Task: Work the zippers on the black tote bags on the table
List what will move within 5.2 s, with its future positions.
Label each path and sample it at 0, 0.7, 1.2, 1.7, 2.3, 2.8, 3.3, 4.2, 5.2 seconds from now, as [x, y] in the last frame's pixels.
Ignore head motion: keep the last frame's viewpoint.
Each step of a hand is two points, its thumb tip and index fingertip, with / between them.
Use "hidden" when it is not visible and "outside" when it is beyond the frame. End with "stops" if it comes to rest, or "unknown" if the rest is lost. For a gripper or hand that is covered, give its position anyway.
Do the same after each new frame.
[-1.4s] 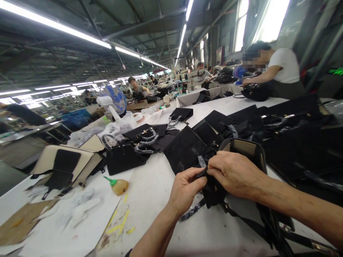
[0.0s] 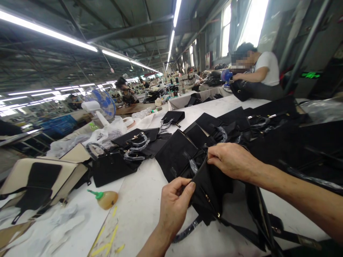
black tote bag with tan inner rim: [228, 196] [227, 194] [228, 192] [229, 189] [230, 190] [233, 189] [238, 194] [235, 199] [237, 195]
left hand: [194, 184]/[195, 188] [194, 182]/[195, 187] [209, 174]/[205, 172] [210, 166]/[213, 162] [212, 167]/[215, 162] [214, 168]/[216, 165] [218, 158]/[218, 161] [218, 160]/[221, 157] [209, 157]/[214, 148]
right hand: [211, 159]/[214, 163] [212, 159]/[207, 160] [212, 160]/[210, 163] [226, 148]/[220, 146] [223, 146]/[218, 147] [224, 147]/[223, 149] [234, 149]/[229, 151] [229, 147]/[231, 150] [270, 220]/[272, 188]

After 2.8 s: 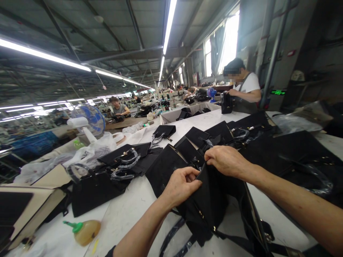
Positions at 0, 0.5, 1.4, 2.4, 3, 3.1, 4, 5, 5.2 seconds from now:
black tote bag with tan inner rim: [220, 203] [225, 208] [223, 214] [223, 209] [234, 205] [236, 205] [239, 198] [244, 197] [243, 197]
left hand: [201, 183]/[203, 179] [205, 172]/[205, 175] [205, 174]/[208, 171] [197, 171]/[200, 163] [221, 166]/[215, 162] [224, 165]/[216, 163] [221, 160]/[216, 161] [236, 173]/[234, 165] [234, 171]/[232, 161]
right hand: [210, 160]/[209, 163] [218, 162]/[214, 164] [214, 160]/[216, 164] [254, 233]/[253, 199] [260, 202]/[252, 190] [260, 199]/[253, 188] [263, 172]/[262, 169] stops

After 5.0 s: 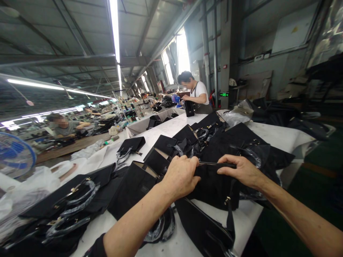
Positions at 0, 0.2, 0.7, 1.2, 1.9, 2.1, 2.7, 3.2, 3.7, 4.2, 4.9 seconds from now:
black tote bag with tan inner rim: [209, 198] [208, 199] [207, 199] [207, 198] [204, 197] [205, 198] [203, 198] [204, 197] [204, 200] stops
left hand: [199, 177]/[196, 169] [198, 175]/[195, 166] [195, 167]/[191, 170] [193, 166]/[191, 168] [190, 164]/[187, 167] [190, 164]/[187, 167] [186, 165]/[183, 167] [185, 164]/[182, 168] [183, 190]/[177, 171] [181, 178]/[176, 171] [176, 183]/[175, 175]
right hand: [218, 170]/[219, 169] [218, 170]/[219, 168] [217, 170]/[218, 167] [216, 167]/[218, 168] [205, 163]/[211, 166] [203, 163]/[211, 166] [197, 164]/[205, 167] [194, 163]/[201, 167] [195, 167]/[203, 170] [190, 167]/[190, 167] [182, 169]/[181, 169]

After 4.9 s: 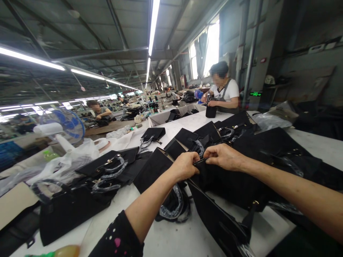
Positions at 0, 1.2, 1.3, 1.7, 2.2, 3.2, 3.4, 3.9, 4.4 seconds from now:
black tote bag with tan inner rim: [225, 196] [230, 204] [230, 203] [230, 205] [231, 203] [233, 208] [234, 207] [206, 206] [197, 201]
left hand: [199, 173]/[198, 166] [198, 172]/[198, 169] [200, 172]/[198, 169] [199, 172]/[199, 170] [204, 170]/[201, 169] [186, 166]/[192, 170] [216, 212]/[189, 171] [182, 208]/[191, 178] [188, 174]/[190, 169]
right hand: [207, 162]/[206, 161] [205, 163]/[206, 165] [205, 164]/[207, 166] [203, 167]/[205, 168] [209, 169]/[210, 170] [208, 170]/[214, 172] [212, 161]/[217, 165] [215, 163]/[221, 167] [210, 162]/[216, 166]

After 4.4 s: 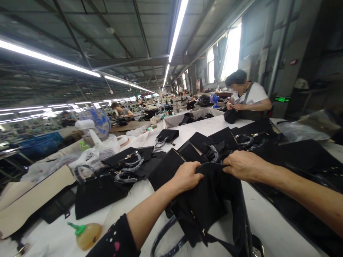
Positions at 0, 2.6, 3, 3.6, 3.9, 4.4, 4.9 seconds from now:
black tote bag with tan inner rim: [210, 203] [221, 205] [224, 215] [222, 217] [218, 217] [213, 220] [214, 216]
left hand: [203, 176]/[205, 172] [194, 222]/[190, 203] [190, 208]/[197, 202] [193, 208]/[189, 200] [189, 205]/[189, 198] [188, 200]/[190, 199] [192, 194]/[191, 194]

